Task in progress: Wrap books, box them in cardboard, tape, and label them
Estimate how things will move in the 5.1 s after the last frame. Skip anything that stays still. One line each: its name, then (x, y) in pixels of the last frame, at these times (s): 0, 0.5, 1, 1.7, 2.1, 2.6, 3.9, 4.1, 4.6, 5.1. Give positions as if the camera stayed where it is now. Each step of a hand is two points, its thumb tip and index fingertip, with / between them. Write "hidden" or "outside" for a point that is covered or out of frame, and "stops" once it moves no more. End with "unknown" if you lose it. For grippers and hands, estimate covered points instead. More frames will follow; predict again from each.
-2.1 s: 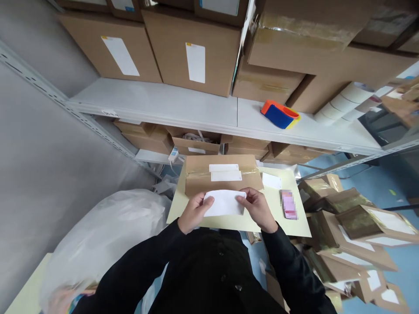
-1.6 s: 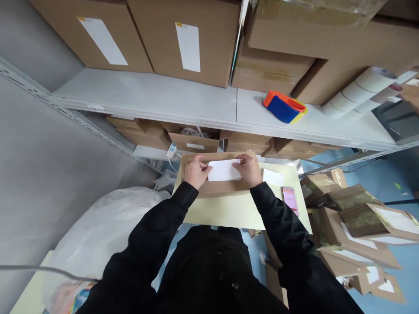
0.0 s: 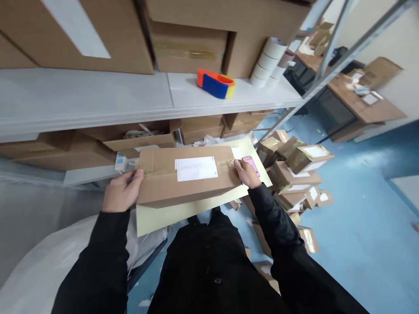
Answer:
long taped cardboard box: (187, 174) (285, 194) (377, 214) hidden hidden hidden hidden hidden hidden hidden
white shipping label: (196, 168) (290, 193) (389, 216) hidden hidden hidden hidden hidden hidden hidden
white and green picture book: hidden hidden hidden outside outside outside outside outside outside (143, 263)
right hand: (234, 160)/(233, 169) (347, 196)/(329, 202) (417, 206)/(409, 200) (239, 185)/(230, 174) (142, 294)/(126, 294) outside outside outside outside (152, 227)/(154, 217)

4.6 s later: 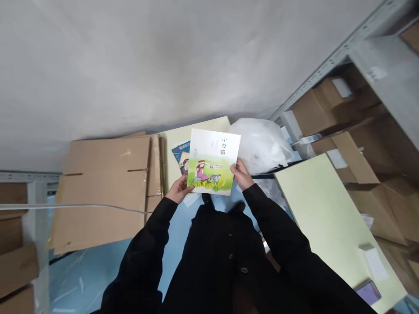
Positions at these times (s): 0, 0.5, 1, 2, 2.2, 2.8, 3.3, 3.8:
white and green picture book: (213, 161) (334, 207) (382, 241) (405, 239) (414, 229) (416, 231) (412, 233) (405, 232)
left hand: (196, 187)/(194, 180) (302, 208)/(293, 199) (351, 232)/(332, 212) (353, 207)/(342, 201) (362, 196)/(350, 206) (366, 210)/(347, 202) (364, 213)/(348, 205) (351, 207)/(337, 201)
right hand: (231, 166)/(229, 158) (378, 215)/(359, 205) outside/(415, 249) outside outside outside outside outside

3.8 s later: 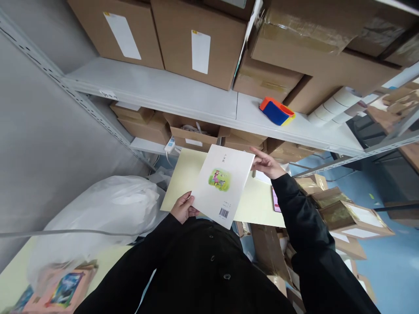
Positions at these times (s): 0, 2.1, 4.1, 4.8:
white and green picture book: (221, 184) (191, 166) stops
orange and blue tape dispenser: (277, 112) (277, 112) (266, 178) (254, 194)
left hand: (196, 197)/(196, 193) (176, 180)/(176, 174) unknown
right hand: (253, 169)/(248, 150) (201, 177)/(200, 174) (274, 191)/(277, 184) (260, 202)/(264, 198)

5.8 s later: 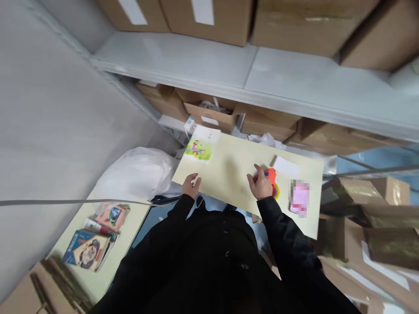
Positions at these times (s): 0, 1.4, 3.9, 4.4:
translucent white foam sheet: hidden (135, 190) (208, 175) (211, 176)
left hand: (199, 179)/(197, 175) (130, 186)/(133, 180) (182, 159)/(181, 151) (207, 185)/(200, 169)
right hand: (249, 176)/(254, 167) (140, 185)/(139, 185) (246, 190)/(251, 182) (229, 198)/(237, 183)

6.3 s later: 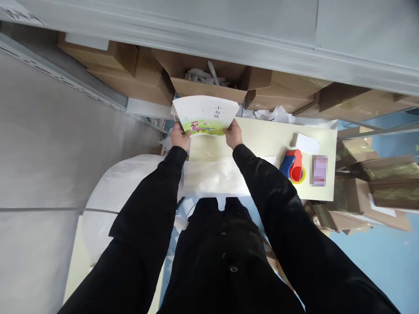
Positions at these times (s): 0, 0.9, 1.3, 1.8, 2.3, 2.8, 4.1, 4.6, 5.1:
white and green picture book: (206, 116) (256, 171) (254, 171) (255, 169) (254, 171) (253, 166) (244, 170) (234, 168) (236, 168)
translucent white foam sheet: (219, 176) (219, 176) (219, 176) (219, 176) (219, 175) (218, 170) (238, 171) (228, 169) (232, 168)
left hand: (192, 131)/(187, 123) (243, 187)/(243, 180) (244, 187)/(237, 174) (247, 188)/(238, 169) (235, 188)/(215, 183) (234, 173)/(224, 162) (235, 175)/(232, 174) (217, 173)/(209, 162) (218, 175)/(218, 168)
right hand: (223, 129)/(224, 121) (273, 176)/(270, 172) (266, 184)/(272, 173) (262, 185)/(272, 173) (266, 182)/(266, 181) (264, 178)/(263, 176) (250, 188)/(251, 173) (246, 181)/(250, 170) (249, 178)/(250, 172)

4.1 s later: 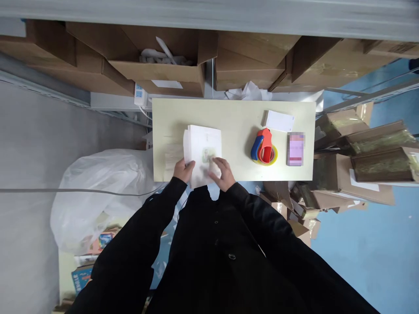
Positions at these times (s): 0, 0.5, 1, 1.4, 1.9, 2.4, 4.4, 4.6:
white and green picture book: (205, 155) (202, 155) (204, 155) (208, 150) (184, 151) (188, 153) (170, 123) (171, 123)
translucent white foam sheet: (196, 157) (194, 157) (199, 155) (205, 151) (183, 151) (186, 153) (169, 123) (170, 123)
left hand: (195, 162)/(194, 161) (184, 161)/(174, 151) (186, 163)/(187, 157) (202, 159)/(202, 151) (172, 153)/(174, 155) (178, 174)/(173, 165) (158, 150)/(155, 146) (159, 152)/(155, 146)
right hand: (211, 174)/(213, 159) (216, 168)/(221, 156) (217, 164)/(220, 157) (205, 164)/(211, 155) (175, 168)/(182, 156) (207, 170)/(215, 160) (183, 142)/(185, 136) (186, 142)/(191, 135)

